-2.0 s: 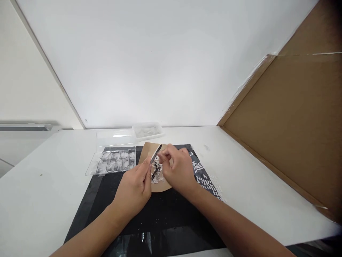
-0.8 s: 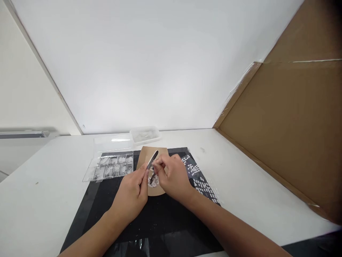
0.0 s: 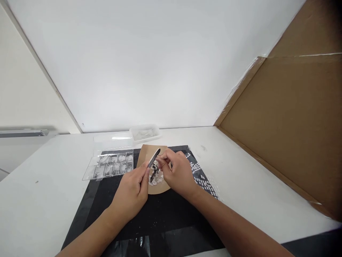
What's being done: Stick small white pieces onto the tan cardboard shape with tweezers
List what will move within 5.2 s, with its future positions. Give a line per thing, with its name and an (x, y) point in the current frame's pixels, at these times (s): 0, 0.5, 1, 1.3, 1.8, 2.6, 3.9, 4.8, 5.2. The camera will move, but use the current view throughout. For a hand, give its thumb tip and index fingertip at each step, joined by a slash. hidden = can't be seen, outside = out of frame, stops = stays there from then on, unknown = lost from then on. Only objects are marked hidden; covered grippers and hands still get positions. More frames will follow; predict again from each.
small translucent white nail tip: (157, 158) (155, 162) (153, 165) (150, 167) (151, 162) (152, 160) (162, 157) (167, 159) (166, 163)
left hand: (150, 172)/(157, 169) (151, 172)/(157, 168) (150, 172)/(157, 166) (148, 171)/(155, 165) (149, 171)/(154, 167) (149, 171)/(156, 165) (150, 172)/(156, 165) (144, 168)/(148, 164) (144, 169)/(148, 165)
right hand: (158, 160)/(160, 168) (158, 160)/(160, 168) (158, 161)/(158, 168) (158, 162)/(156, 168) (156, 159)/(156, 167) (156, 159)/(158, 167) (164, 154)/(167, 161) (171, 160)/(168, 161) (171, 164)/(164, 165)

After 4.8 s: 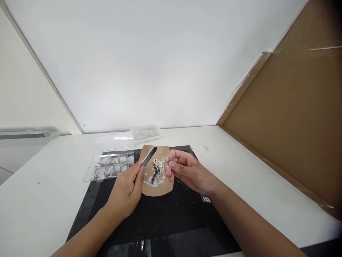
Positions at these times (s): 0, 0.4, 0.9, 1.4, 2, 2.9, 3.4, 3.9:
black nail file with white edge: (148, 158) (148, 158) (148, 158) (149, 160) (149, 164) (145, 155) (157, 164) (157, 173)
small translucent white nail tip: (168, 160) (167, 165) (169, 171) (188, 191) (170, 173) (158, 161) (167, 146) hidden
left hand: (145, 169)/(149, 166) (145, 170)/(149, 166) (145, 169)/(149, 165) (145, 174)/(149, 172) (143, 178)/(147, 164) (141, 170)/(144, 158) (147, 178)/(154, 165) (147, 183)/(155, 170)
right hand: (172, 162)/(169, 162) (172, 166)/(165, 167) (173, 172)/(170, 172) (190, 186)/(189, 192) (209, 184)/(196, 199) (163, 165)/(158, 163) (169, 145)/(168, 142) (124, 151)/(119, 154)

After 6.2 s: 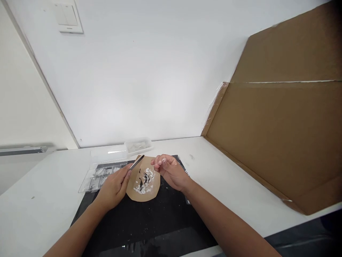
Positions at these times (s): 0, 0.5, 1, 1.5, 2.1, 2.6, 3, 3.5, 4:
black nail file with white edge: (135, 164) (136, 165) (136, 164) (136, 164) (137, 172) (140, 171) (147, 157) (155, 153) (155, 153)
small translucent white nail tip: (163, 161) (162, 159) (163, 162) (153, 166) hidden hidden hidden hidden hidden
left hand: (131, 175)/(134, 164) (131, 175)/(135, 165) (130, 175)/(134, 165) (130, 175)/(135, 164) (135, 179)/(140, 167) (135, 177)/(138, 166) (110, 160)/(113, 156) (100, 168)/(94, 167) (101, 172)/(96, 173)
right hand: (163, 158)/(160, 166) (164, 158)/(160, 162) (162, 160)/(161, 166) (153, 165)/(148, 160) (157, 158)/(150, 160) (152, 160)/(150, 162) (162, 151)/(161, 153) (167, 149)/(166, 151) (166, 149)/(166, 152)

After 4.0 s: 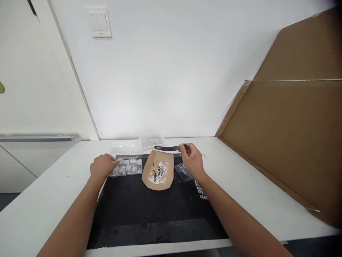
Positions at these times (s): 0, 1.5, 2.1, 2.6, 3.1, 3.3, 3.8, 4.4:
black nail file with white edge: (169, 148) (161, 152) (155, 154) (153, 157) (152, 159) (153, 161) (158, 160) (154, 161)
left hand: (119, 161)/(115, 162) (136, 151)/(134, 149) (137, 153)/(136, 152) (135, 152)/(134, 151) (136, 155)/(138, 153) (139, 156)/(140, 153) (152, 164)/(150, 160) (151, 162)/(151, 159)
right hand: (181, 145)/(180, 148) (175, 149)/(174, 150) (170, 154)/(169, 155) (169, 155)/(168, 157) (166, 159)/(165, 158) (166, 159)/(165, 158) (165, 159)/(165, 156) (162, 163)/(162, 159)

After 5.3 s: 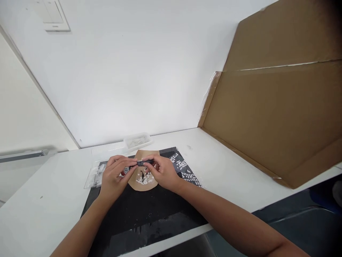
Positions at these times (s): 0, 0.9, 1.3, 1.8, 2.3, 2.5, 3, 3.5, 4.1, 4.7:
black nail file with white edge: (139, 163) (138, 166) (134, 169) (134, 165) stops
right hand: (144, 164)/(142, 160) (141, 170)/(139, 163) (142, 168)/(140, 168) (147, 163)/(146, 164) (148, 163)/(147, 162) (148, 163)/(147, 163) (149, 160)/(149, 161) (149, 162)/(148, 157) (148, 162)/(145, 158) (149, 160)/(146, 160)

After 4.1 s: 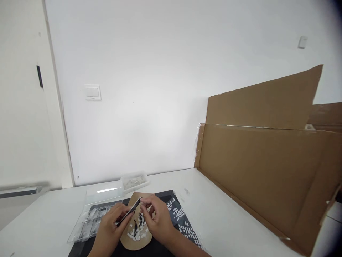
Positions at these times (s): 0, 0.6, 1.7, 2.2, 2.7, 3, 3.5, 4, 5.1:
right hand: (144, 208)/(141, 203) (145, 205)/(142, 205) (143, 207)/(142, 206) (143, 205)/(143, 204) (144, 206)/(143, 207) (143, 206)/(142, 206) (142, 208)/(143, 209) (144, 205)/(145, 210) (141, 209)/(142, 214)

